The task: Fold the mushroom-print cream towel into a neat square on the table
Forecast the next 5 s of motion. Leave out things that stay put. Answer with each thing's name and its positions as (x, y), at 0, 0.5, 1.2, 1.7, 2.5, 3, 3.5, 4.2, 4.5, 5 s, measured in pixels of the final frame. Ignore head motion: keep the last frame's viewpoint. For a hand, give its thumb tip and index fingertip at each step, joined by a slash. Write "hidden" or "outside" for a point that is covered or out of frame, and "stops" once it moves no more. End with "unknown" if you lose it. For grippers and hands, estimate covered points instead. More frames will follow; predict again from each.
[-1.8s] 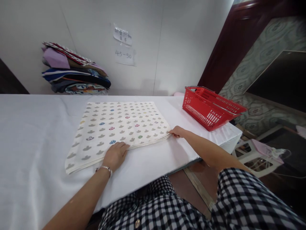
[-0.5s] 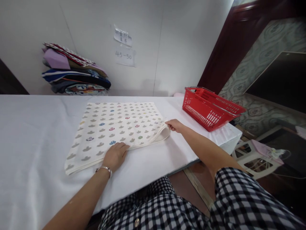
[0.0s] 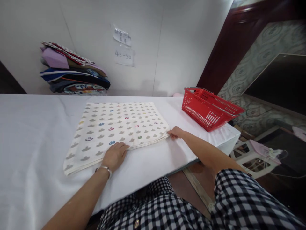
cream mushroom-print towel: (122, 124) (122, 124) (122, 124) (121, 124) (123, 121) (127, 121) (123, 88) (124, 113) (126, 120) (129, 127)
left hand: (125, 150)/(129, 148) (125, 150)/(129, 148) (126, 150)/(129, 148) (125, 150)/(129, 149) (116, 153)/(123, 150) (94, 161)/(103, 154) (73, 63)/(76, 60) (96, 143)/(105, 140) (94, 157)/(105, 151) (78, 179)/(90, 166)

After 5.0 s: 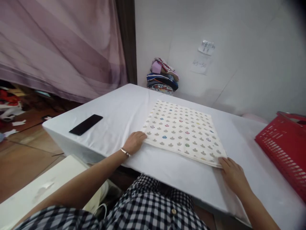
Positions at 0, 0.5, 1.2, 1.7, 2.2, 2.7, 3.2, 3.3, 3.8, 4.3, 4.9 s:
left hand: (141, 141)/(148, 138) (140, 141)/(139, 134) (140, 141)/(140, 136) (137, 142)/(140, 140) (136, 145)/(139, 141) (138, 144)/(139, 142) (135, 143)/(136, 143) (135, 144)/(136, 143) (135, 144)/(138, 141) (140, 142)/(142, 144) (142, 145)/(144, 145)
right hand: (222, 167)/(215, 159) (156, 150)/(153, 146) (143, 140)/(141, 139) (141, 141)/(140, 141) (140, 141)/(140, 143) (140, 141)/(141, 143) (144, 145)/(142, 144) (146, 145)/(144, 146) (153, 147)/(151, 148) (157, 148)/(155, 148) (158, 147)/(155, 148)

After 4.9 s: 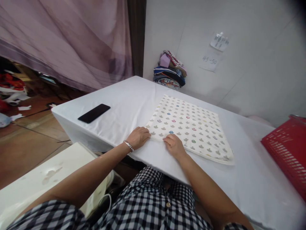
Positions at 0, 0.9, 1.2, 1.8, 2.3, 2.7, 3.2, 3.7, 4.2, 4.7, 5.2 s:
left hand: (150, 137)/(151, 137) (154, 137)/(154, 138) (155, 138)/(154, 138) (154, 139)/(152, 140) (153, 137)/(153, 138) (153, 137)/(154, 137) (154, 136)/(154, 136) (152, 138)/(154, 137) (152, 132)/(155, 132) (151, 138)/(154, 137) (157, 137)/(158, 138)

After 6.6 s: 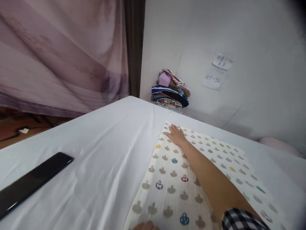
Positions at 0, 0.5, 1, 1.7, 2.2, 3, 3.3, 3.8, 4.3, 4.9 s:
cream mushroom-print towel: (202, 171) (202, 171) (202, 171) (205, 176) stops
right hand: (166, 132)/(169, 126) (186, 169)/(183, 155) (213, 199)/(207, 179) outside outside outside outside outside outside outside

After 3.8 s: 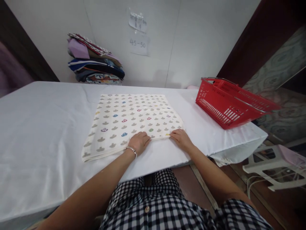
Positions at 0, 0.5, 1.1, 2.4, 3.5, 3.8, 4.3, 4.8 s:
left hand: (150, 140)/(149, 141) (148, 140)/(147, 143) (148, 140)/(147, 144) (149, 138)/(147, 140) (147, 140)/(148, 140) (146, 137)/(148, 137) (145, 136)/(149, 133) (144, 137)/(149, 135)
right hand: (172, 137)/(169, 136) (171, 136)/(168, 136) (171, 136)/(168, 136) (171, 136)/(168, 134) (172, 136)/(168, 134) (172, 136)/(168, 134) (171, 137)/(167, 133) (175, 133)/(169, 128)

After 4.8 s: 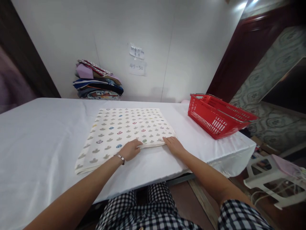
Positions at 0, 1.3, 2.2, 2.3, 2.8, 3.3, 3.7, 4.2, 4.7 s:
cream mushroom-print towel: (129, 128) (135, 129) (136, 131) (136, 131) (136, 130) (136, 130) (135, 130) stops
left hand: (138, 148)/(143, 146) (128, 157)/(133, 156) (68, 184)/(75, 168) (69, 183)/(74, 170) (75, 179)/(78, 175) (69, 182)/(81, 172) (73, 168)/(77, 169) (102, 150)/(99, 143) (105, 139)/(103, 132)
right hand: (168, 143)/(163, 139) (174, 145)/(166, 144) (175, 148)/(169, 145) (175, 148)/(169, 144) (175, 148)/(172, 143) (176, 149)/(172, 145) (173, 146)/(169, 143) (159, 140)/(158, 135) (156, 126)/(158, 122)

